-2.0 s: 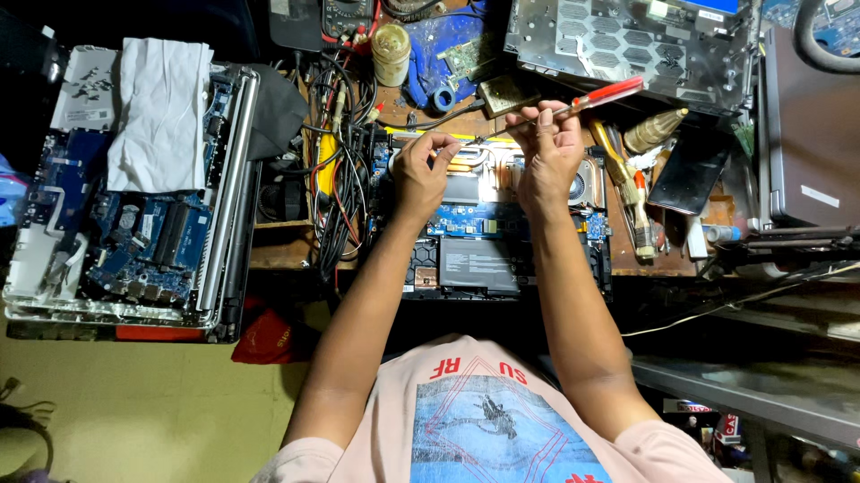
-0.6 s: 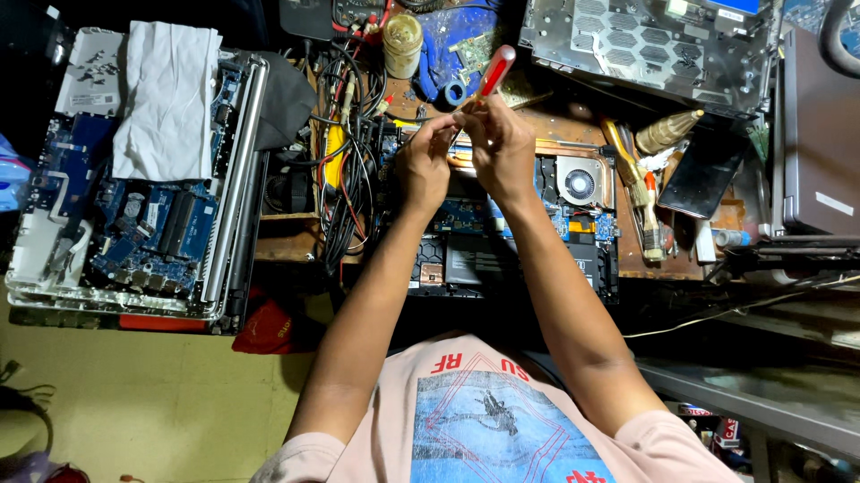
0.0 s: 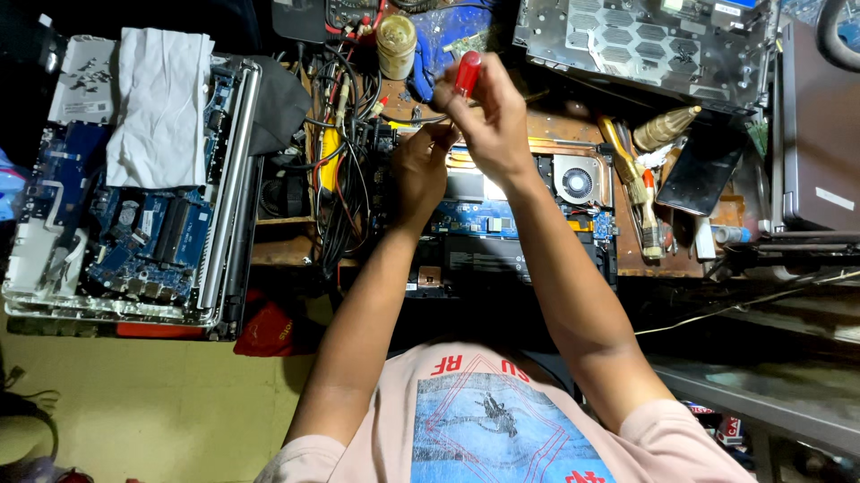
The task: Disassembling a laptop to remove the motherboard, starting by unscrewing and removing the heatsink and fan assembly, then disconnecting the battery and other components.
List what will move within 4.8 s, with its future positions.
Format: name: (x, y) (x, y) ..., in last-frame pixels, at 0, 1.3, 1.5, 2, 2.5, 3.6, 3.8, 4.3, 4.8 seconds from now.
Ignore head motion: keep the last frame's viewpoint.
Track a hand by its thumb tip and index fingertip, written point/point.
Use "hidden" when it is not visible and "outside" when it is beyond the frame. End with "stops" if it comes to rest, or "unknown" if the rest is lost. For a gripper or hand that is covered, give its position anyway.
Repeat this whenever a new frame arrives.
red-handled screwdriver: (460, 97) (453, 93) (465, 82) (473, 90) (468, 93) (562, 98) (560, 100) (513, 111) (497, 112)
left hand: (455, 132)/(458, 129) (456, 134)/(451, 130) (431, 120)/(436, 117) (430, 122)/(441, 121) (424, 127)/(439, 122) (452, 133)/(452, 139) (448, 130)/(448, 132) (422, 128)/(437, 122) (438, 133)/(449, 125)
right hand: (447, 92)/(448, 75) (436, 112)/(445, 116) (455, 101)/(441, 93) (455, 113)/(448, 111) (455, 115)/(450, 111) (529, 102)/(530, 95) (528, 102)/(529, 94) (486, 132)/(481, 124) (466, 138)/(465, 137)

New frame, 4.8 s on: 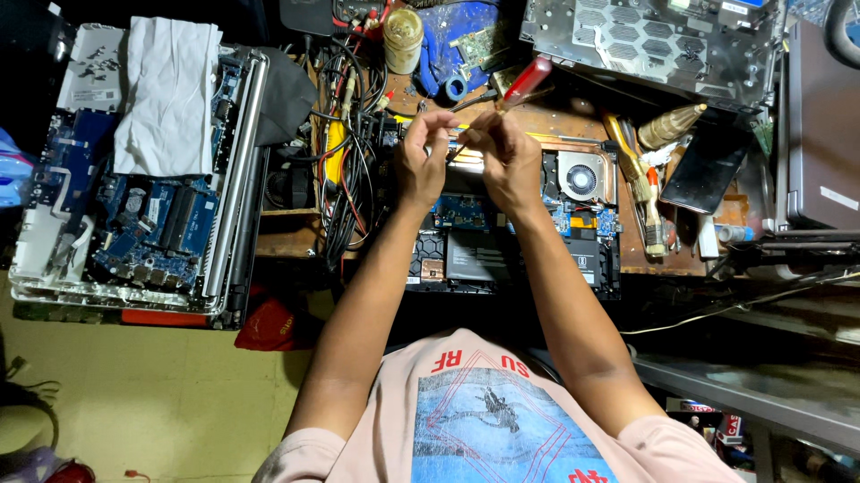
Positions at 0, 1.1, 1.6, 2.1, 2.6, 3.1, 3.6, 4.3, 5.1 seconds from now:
red-handled screwdriver: (503, 105) (474, 83) (476, 97) (485, 96) (479, 106) (478, 108) (524, 102) (529, 110) (500, 115)
left hand: (442, 126)/(454, 118) (458, 134)/(469, 129) (461, 137)/(455, 140) (375, 143)/(392, 131) (380, 145)/(398, 136) (392, 150)/(403, 140) (427, 163)/(422, 157) (424, 160)/(422, 160) (406, 152)/(418, 149)
right hand: (471, 131)/(469, 130) (506, 36)/(468, 64) (455, 115)/(449, 118) (454, 122)/(451, 118) (460, 128)/(451, 124) (448, 133)/(452, 124) (493, 115)/(481, 109) (500, 120)/(495, 113) (473, 131)/(465, 127)

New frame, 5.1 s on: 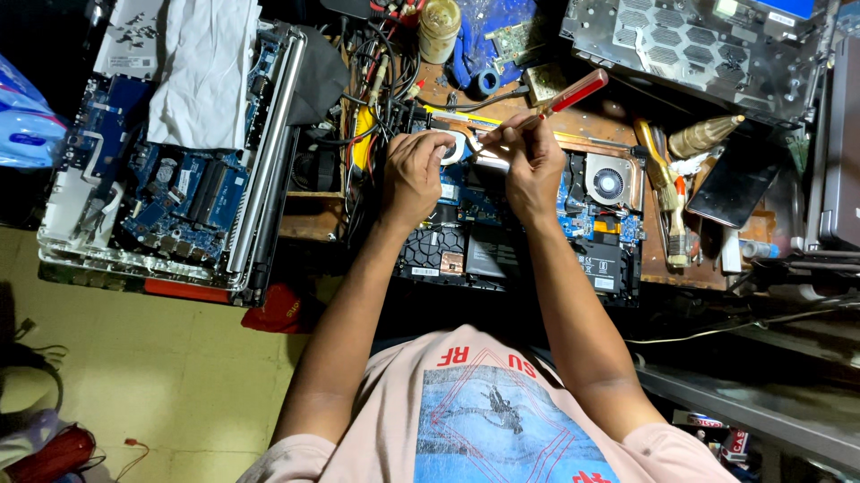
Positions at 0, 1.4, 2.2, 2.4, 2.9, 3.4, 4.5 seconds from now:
red-handled screwdriver: (540, 114) (479, 76) (515, 96) (512, 106) (514, 104) (578, 116) (567, 126)
left hand: (440, 144)/(452, 142) (459, 142)/(465, 139) (440, 134)/(453, 133) (429, 126)/(447, 122) (432, 128)/(449, 128) (456, 146)/(462, 146) (471, 151)/(471, 150)
right hand: (510, 128)/(503, 124) (494, 43)/(488, 35) (477, 116)/(470, 108) (479, 125)/(471, 115) (478, 133)/(473, 119) (541, 119)/(536, 112) (534, 125)/(529, 121)

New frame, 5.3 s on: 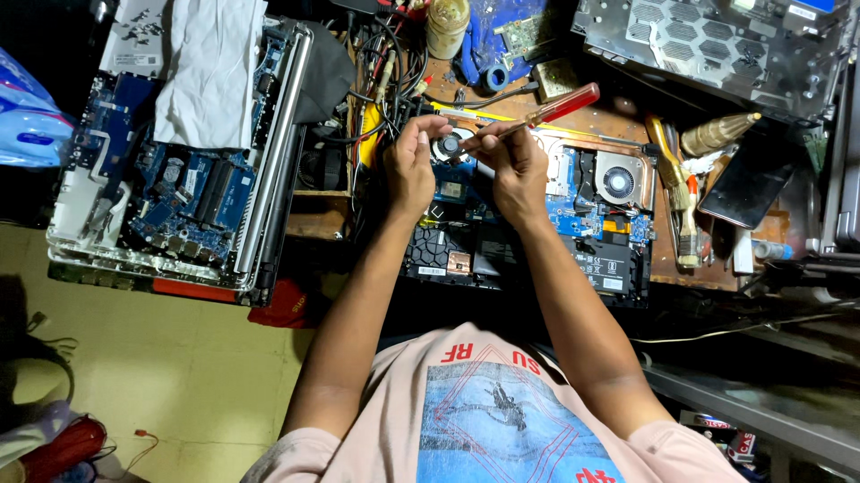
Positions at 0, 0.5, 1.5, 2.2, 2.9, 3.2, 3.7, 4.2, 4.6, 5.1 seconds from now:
red-handled screwdriver: (527, 122) (513, 123) (448, 95) (456, 97) (462, 101) (472, 105) (567, 95) (578, 110) (492, 183) (487, 235)
left hand: (422, 132)/(448, 124) (425, 133)/(449, 123) (451, 140)/(454, 152) (455, 137)/(450, 141) (417, 124)/(438, 121) (422, 124)/(436, 121) (461, 142)/(460, 148) (475, 144)/(474, 148) (413, 157)/(420, 146) (421, 156)/(424, 150)
right hand: (486, 136)/(481, 133) (469, 138)/(463, 138) (444, 76)/(460, 98) (429, 123)/(433, 126) (442, 133)/(445, 128) (445, 136)/(444, 133) (525, 104)/(521, 99) (533, 118)/(529, 112) (513, 209)/(504, 195) (519, 249)/(511, 241)

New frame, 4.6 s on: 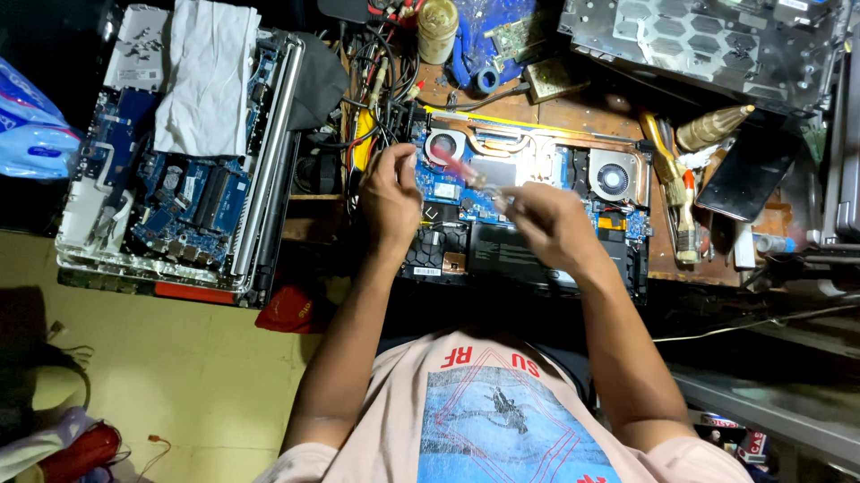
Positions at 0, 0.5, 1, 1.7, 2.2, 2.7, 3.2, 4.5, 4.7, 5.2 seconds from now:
red-handled screwdriver: (481, 185) (480, 237) (471, 236) (471, 236) (471, 236) (471, 236) (475, 238) (458, 84) (456, 85) (432, 58)
left hand: (404, 161)/(412, 151) (413, 161)/(416, 154) (417, 164)/(417, 160) (409, 175)/(415, 159) (411, 168)/(415, 160) (413, 164)/(415, 159) (415, 165)/(416, 160) (426, 137)/(433, 119) (425, 131)/(431, 121) (425, 116)/(424, 115)
right hand: (503, 210)/(493, 196) (511, 250)/(504, 242) (473, 204)/(468, 199) (431, 158)/(428, 157) (427, 161)/(428, 157) (440, 170)/(434, 155) (482, 251)/(492, 237) (455, 88)/(448, 97) (452, 86)/(447, 94) (416, 43)/(416, 20)

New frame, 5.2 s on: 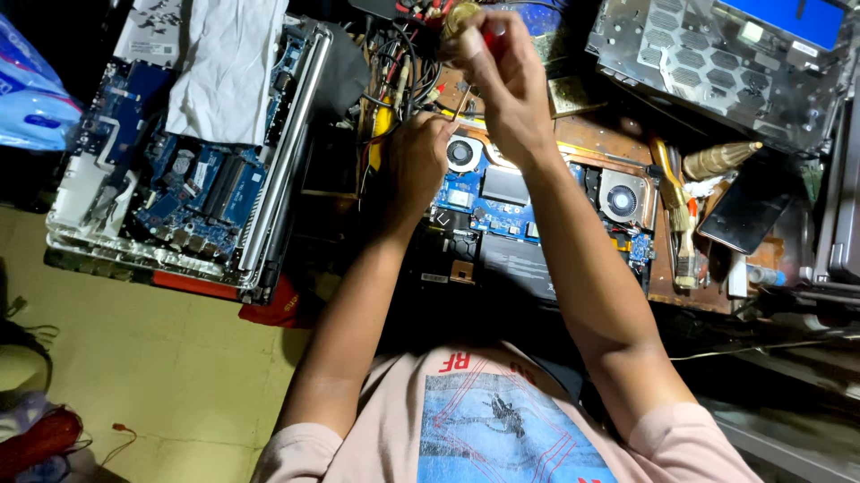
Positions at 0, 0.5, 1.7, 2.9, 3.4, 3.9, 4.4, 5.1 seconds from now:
red-handled screwdriver: (478, 70) (468, 65) (467, 83) (604, 112) (641, 176) (521, 256) stops
left hand: (450, 123)/(449, 122) (451, 122)/(451, 131) (433, 124)/(447, 108) (468, 121)/(471, 128) (553, 205)/(553, 207) (500, 165)/(500, 143) (505, 168)/(508, 135) (503, 165)/(508, 134)
right hand: (468, 53)/(467, 30) (472, 25)/(472, 41) (464, 108)/(460, 102) (564, 118)/(562, 106) (603, 188)/(599, 181) (561, 269)/(553, 266) (583, 261)/(577, 251) (606, 211)/(680, 186)

